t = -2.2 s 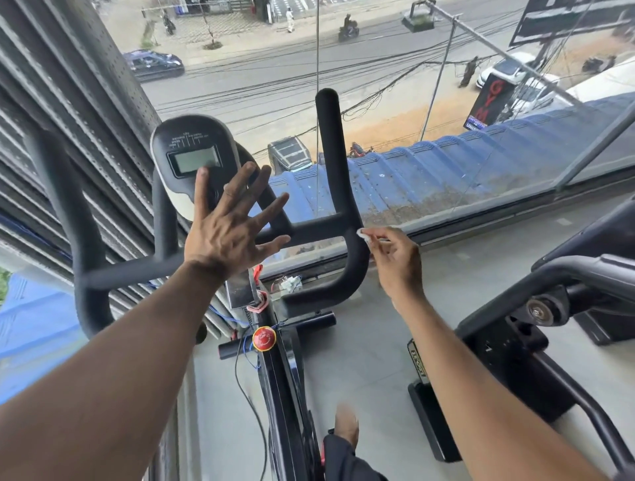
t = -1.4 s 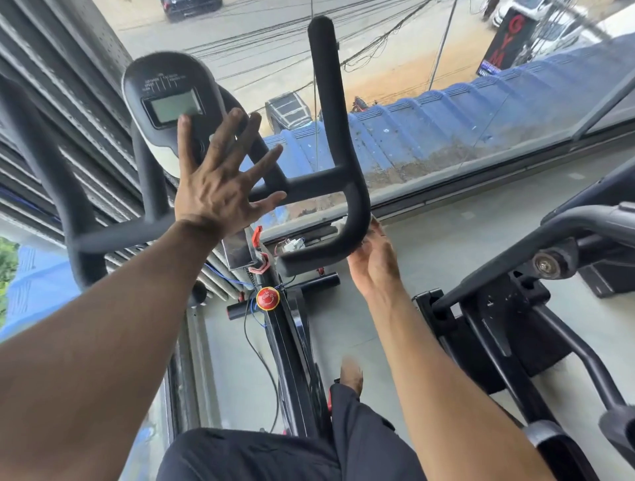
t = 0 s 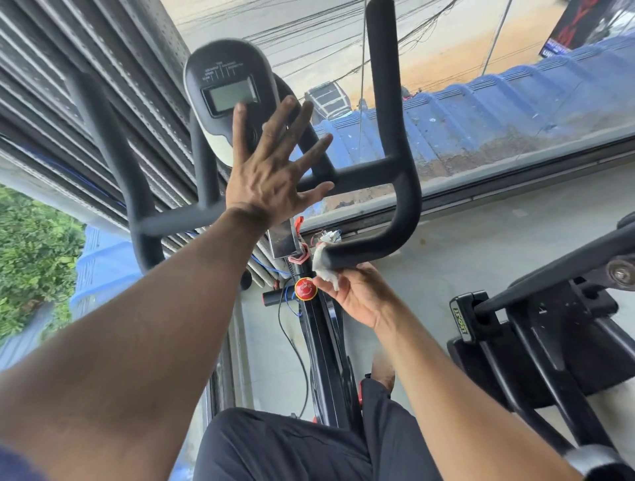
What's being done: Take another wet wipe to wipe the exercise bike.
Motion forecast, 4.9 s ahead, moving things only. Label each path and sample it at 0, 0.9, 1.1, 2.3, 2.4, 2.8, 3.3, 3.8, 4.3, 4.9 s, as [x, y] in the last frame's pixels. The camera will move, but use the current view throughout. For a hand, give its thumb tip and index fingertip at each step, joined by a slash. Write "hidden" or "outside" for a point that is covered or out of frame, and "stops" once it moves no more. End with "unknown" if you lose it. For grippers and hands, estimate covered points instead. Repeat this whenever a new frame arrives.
white wet wipe: [324, 266] [330, 245] [388, 224] [397, 138] [393, 137] [386, 135] [383, 117] [378, 44] [378, 60] [367, 1]
left hand: [329, 182]/[326, 129] [330, 176]/[326, 128] [327, 175]/[325, 129] [322, 172]/[322, 126] [322, 173]/[322, 127] [321, 172]/[321, 127] [321, 170]/[320, 122] [304, 154]/[262, 88] [299, 154]/[263, 94] [297, 156]/[263, 96]
right hand: [324, 268]/[318, 261] [347, 257]/[338, 248] [403, 229]/[392, 226] [415, 138]/[399, 135] [413, 141]/[397, 136] [399, 135]/[388, 128] [393, 119]/[383, 113] [394, 53]/[381, 50] [394, 63]/[380, 64] outside/[367, 7]

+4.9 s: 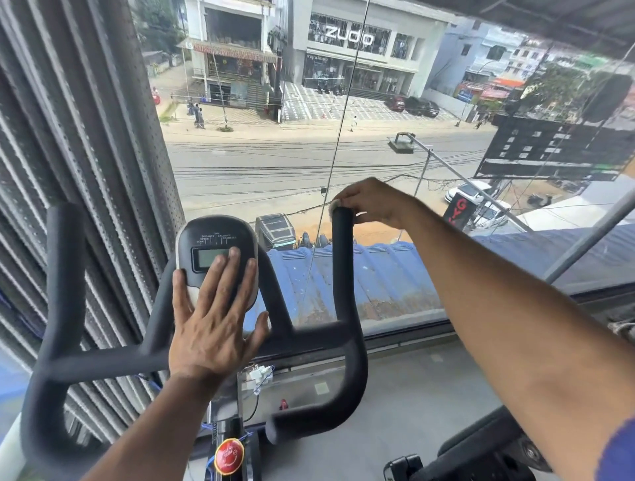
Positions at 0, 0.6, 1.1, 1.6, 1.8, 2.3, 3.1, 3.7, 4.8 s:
white wet wipe: [334, 206] hidden hidden hidden hidden [331, 204] [338, 292] [331, 211] hidden
right hand: [344, 206]/[334, 210] [339, 243]/[328, 244] [355, 217]/[325, 234] [356, 256]/[327, 285] [356, 292]/[332, 309] [347, 226]/[335, 216] [355, 310]/[335, 306] [343, 205]/[331, 215] [359, 235]/[325, 269]

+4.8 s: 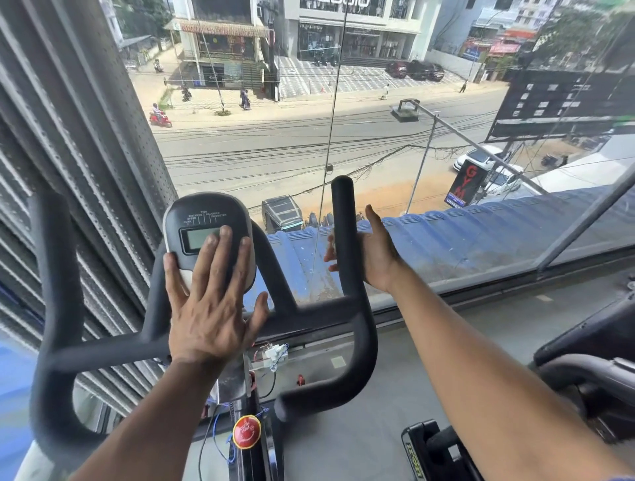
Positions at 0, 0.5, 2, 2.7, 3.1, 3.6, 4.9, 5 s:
white wet wipe: hidden hidden [339, 307] [317, 317] [300, 317] [293, 319] [341, 328] [336, 327]
left hand: [262, 292]/[240, 236] [262, 292]/[240, 237] [220, 352]/[187, 288] [219, 355]/[161, 280] stops
right hand: [360, 206]/[327, 245] [366, 280]/[338, 300] [347, 313]/[341, 308] [326, 303]/[327, 313] [309, 316]/[305, 311] [295, 320]/[294, 307] [339, 320]/[336, 319] [326, 316]/[321, 308]

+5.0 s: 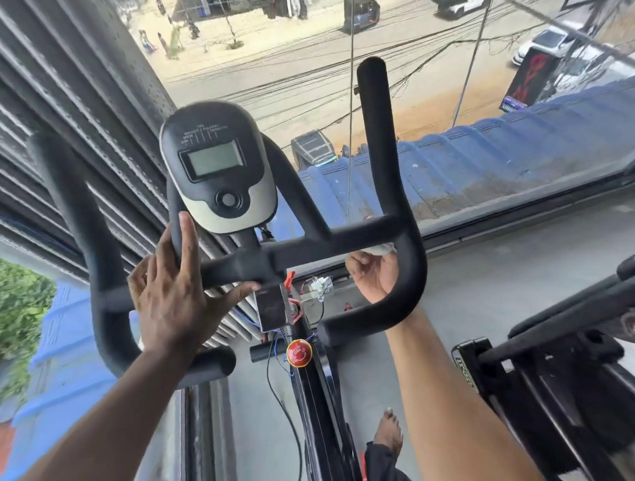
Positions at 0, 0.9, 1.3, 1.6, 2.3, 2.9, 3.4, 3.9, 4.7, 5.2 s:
white wet wipe: [378, 250] [352, 259] [353, 258] [355, 261] [360, 301] [271, 265] [284, 250] [290, 257] [269, 256] [311, 216]
left hand: [254, 284]/[183, 215] [255, 284]/[184, 217] [254, 284]/[182, 217] [254, 284]/[181, 216] [220, 299]/[162, 238] [214, 298]/[159, 237] stops
right hand: [366, 238]/[359, 231] [348, 240]/[337, 235] [340, 239]/[333, 228] [346, 249]/[344, 237] [372, 297]/[355, 271] [291, 268]/[277, 254] [297, 260]/[287, 243] [302, 260]/[293, 239] [271, 254]/[269, 250] [312, 211]/[302, 199]

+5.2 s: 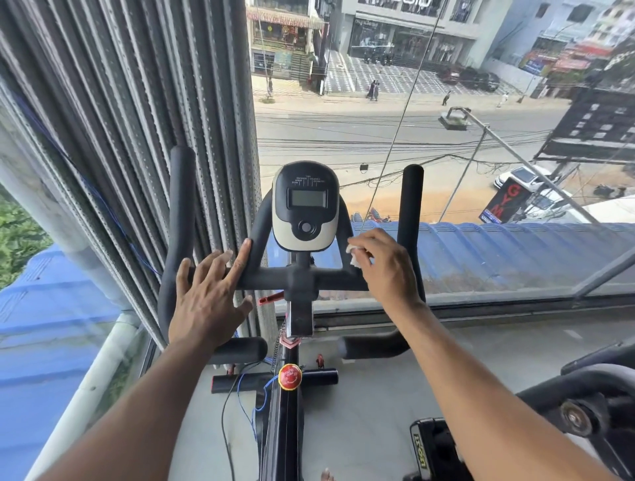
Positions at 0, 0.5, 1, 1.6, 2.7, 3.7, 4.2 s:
white wet wipe: [354, 255] [355, 265] [343, 208] [343, 215] [351, 216] [352, 198] [352, 187]
right hand: [356, 251]/[351, 241] [364, 271]/[355, 256] [349, 211]/[343, 203] [347, 214]/[345, 206] [342, 210]/[337, 209] [332, 219]/[324, 224] [366, 181]/[354, 174]

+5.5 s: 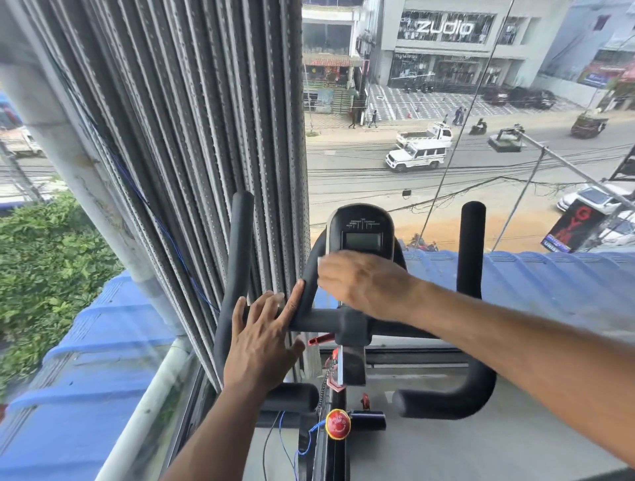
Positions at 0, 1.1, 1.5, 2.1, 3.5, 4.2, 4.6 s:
white wet wipe: [320, 261] [383, 260] [394, 234] [386, 258] hidden hidden hidden
left hand: [305, 342]/[294, 279] [304, 341]/[294, 278] [303, 341]/[294, 278] [271, 332]/[236, 273] [267, 310]/[226, 274] stops
right hand: [337, 276]/[336, 286] [394, 280]/[385, 250] [404, 242]/[398, 228] [392, 270]/[391, 265] [315, 293]/[319, 310] [311, 240]/[313, 240] [293, 293]/[306, 294]

